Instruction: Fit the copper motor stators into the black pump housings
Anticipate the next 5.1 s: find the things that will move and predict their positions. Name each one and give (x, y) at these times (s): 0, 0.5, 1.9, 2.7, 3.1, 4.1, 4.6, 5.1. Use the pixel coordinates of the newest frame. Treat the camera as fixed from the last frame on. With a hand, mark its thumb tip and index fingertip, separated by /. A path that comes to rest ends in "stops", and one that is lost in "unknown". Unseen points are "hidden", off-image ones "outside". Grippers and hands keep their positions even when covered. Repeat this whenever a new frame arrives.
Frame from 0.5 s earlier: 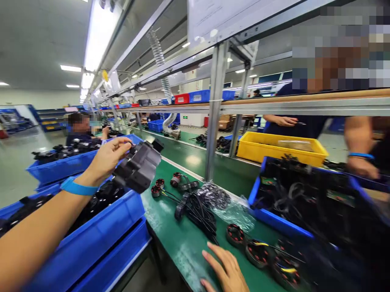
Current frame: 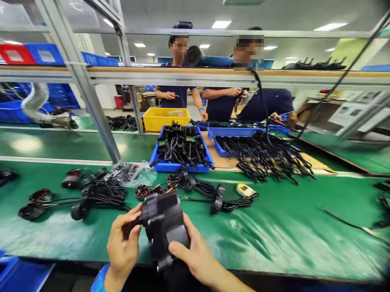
black twin-chamber pump housing: (165, 229) (178, 225) (169, 224) (169, 224) (169, 224) (188, 198) (173, 202) (173, 202)
black cover with cable and two wired copper stators: (182, 182) (182, 182) (191, 182) (194, 209) (190, 220) (171, 221) (162, 270) (198, 289)
left hand: (133, 225)/(133, 219) (166, 234)/(162, 211) (159, 187)/(162, 179) (168, 192)/(173, 184) (171, 197)/(176, 189) (157, 169)/(167, 166) (173, 212)/(185, 210) (189, 231)/(200, 226)
right hand: (171, 246)/(172, 210) (195, 218)/(191, 203) (196, 172)/(201, 174) (205, 228)/(198, 239) (183, 261)/(171, 275) (188, 209)/(192, 195) (215, 221)/(202, 204) (213, 254)/(209, 249)

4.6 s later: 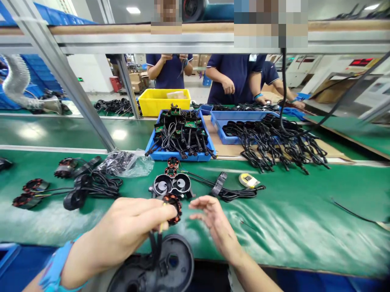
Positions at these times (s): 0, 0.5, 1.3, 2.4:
black cover with cable and two wired copper stators: (157, 260) (196, 269) (189, 288) (198, 284)
left hand: (159, 220)/(174, 217) (184, 226)/(196, 220) (171, 291)/(176, 289) outside
right hand: (212, 222)/(198, 200) (209, 250)/(204, 244) (197, 250)/(193, 229) (195, 225)/(194, 205)

